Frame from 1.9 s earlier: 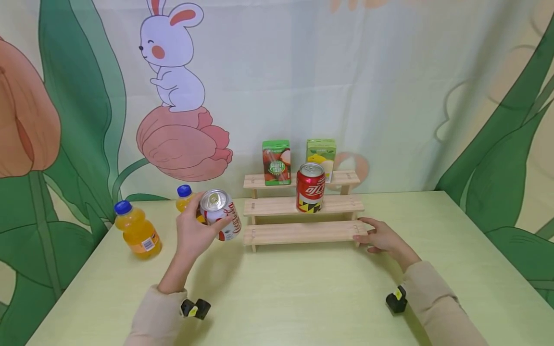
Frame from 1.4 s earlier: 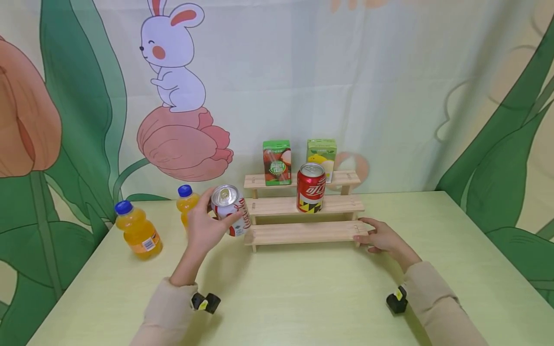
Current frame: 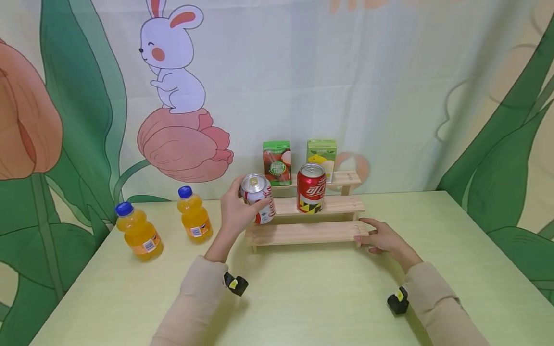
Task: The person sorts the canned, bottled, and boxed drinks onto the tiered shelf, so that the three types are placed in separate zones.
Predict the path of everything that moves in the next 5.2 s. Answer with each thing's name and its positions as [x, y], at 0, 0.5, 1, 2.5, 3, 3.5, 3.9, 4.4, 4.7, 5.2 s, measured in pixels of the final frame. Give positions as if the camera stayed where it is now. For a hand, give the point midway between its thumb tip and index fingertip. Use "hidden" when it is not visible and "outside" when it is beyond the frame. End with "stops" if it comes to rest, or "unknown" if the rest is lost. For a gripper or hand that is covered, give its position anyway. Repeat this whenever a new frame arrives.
white and silver Coca-Cola can: [258, 198] [264, 194] [270, 191] [280, 188] stops
left hand: [262, 187] [267, 182] [273, 179] [273, 186] [265, 193] [251, 202] [234, 206] [204, 203] [196, 204] [193, 201]

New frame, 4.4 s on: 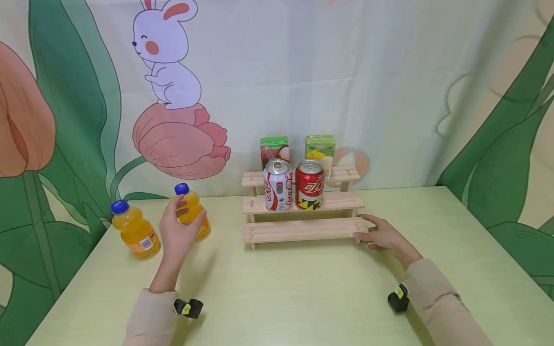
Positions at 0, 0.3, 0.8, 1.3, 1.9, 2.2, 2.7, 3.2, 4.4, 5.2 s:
orange juice bottle with blue cap: [191, 212] [191, 212] [191, 212] [191, 213] [192, 213] [194, 210] [198, 211] [203, 212] [229, 215] [255, 217]
left hand: [201, 201] [193, 201] [190, 199] [194, 197] [196, 195] [198, 192] [203, 193] [210, 194] [236, 198] [261, 199]

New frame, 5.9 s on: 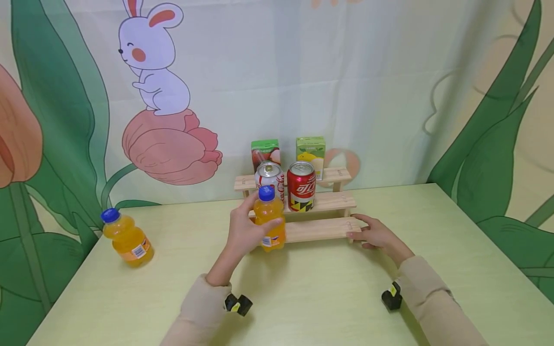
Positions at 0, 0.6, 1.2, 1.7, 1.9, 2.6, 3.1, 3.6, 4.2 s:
orange juice bottle with blue cap: [270, 219] [283, 217] [295, 215] [305, 213] [309, 213] [322, 209] stops
left hand: [276, 201] [288, 199] [300, 198] [309, 198] [313, 197] [323, 194] [323, 194] [321, 197] [318, 199]

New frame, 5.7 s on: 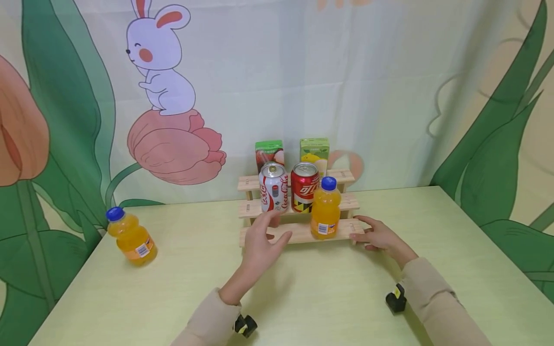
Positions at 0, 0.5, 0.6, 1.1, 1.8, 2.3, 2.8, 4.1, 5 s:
left hand: [287, 218] [273, 222] [271, 223] [255, 224] [227, 219] [202, 213] [183, 210] [133, 218] [135, 219]

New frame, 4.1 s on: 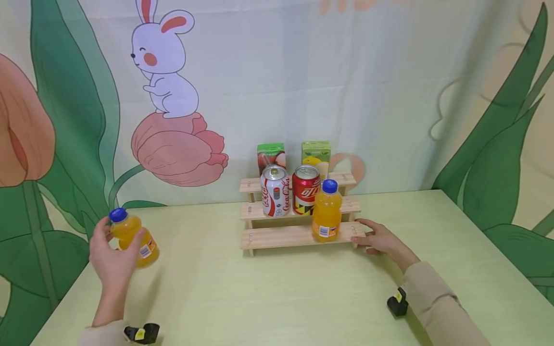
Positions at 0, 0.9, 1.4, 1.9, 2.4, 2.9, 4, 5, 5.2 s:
orange juice bottle with blue cap: [134, 237] [134, 238] [134, 239] [134, 236] [141, 233] [149, 229] [171, 223] [196, 224] [203, 225]
left hand: [136, 219] [137, 220] [138, 218] [138, 216] [147, 214] [155, 211] [176, 206] [202, 208] [208, 209]

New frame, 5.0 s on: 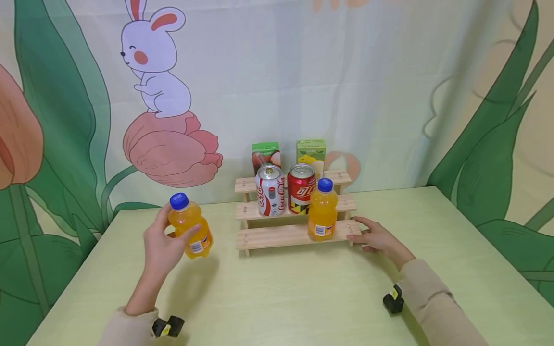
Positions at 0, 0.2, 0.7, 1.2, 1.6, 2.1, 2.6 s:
orange juice bottle with blue cap: [190, 226] [197, 227] [213, 227] [231, 225] [244, 222] [258, 220] [261, 218]
left hand: [196, 209] [202, 209] [219, 210] [237, 208] [249, 204] [262, 203] [265, 202]

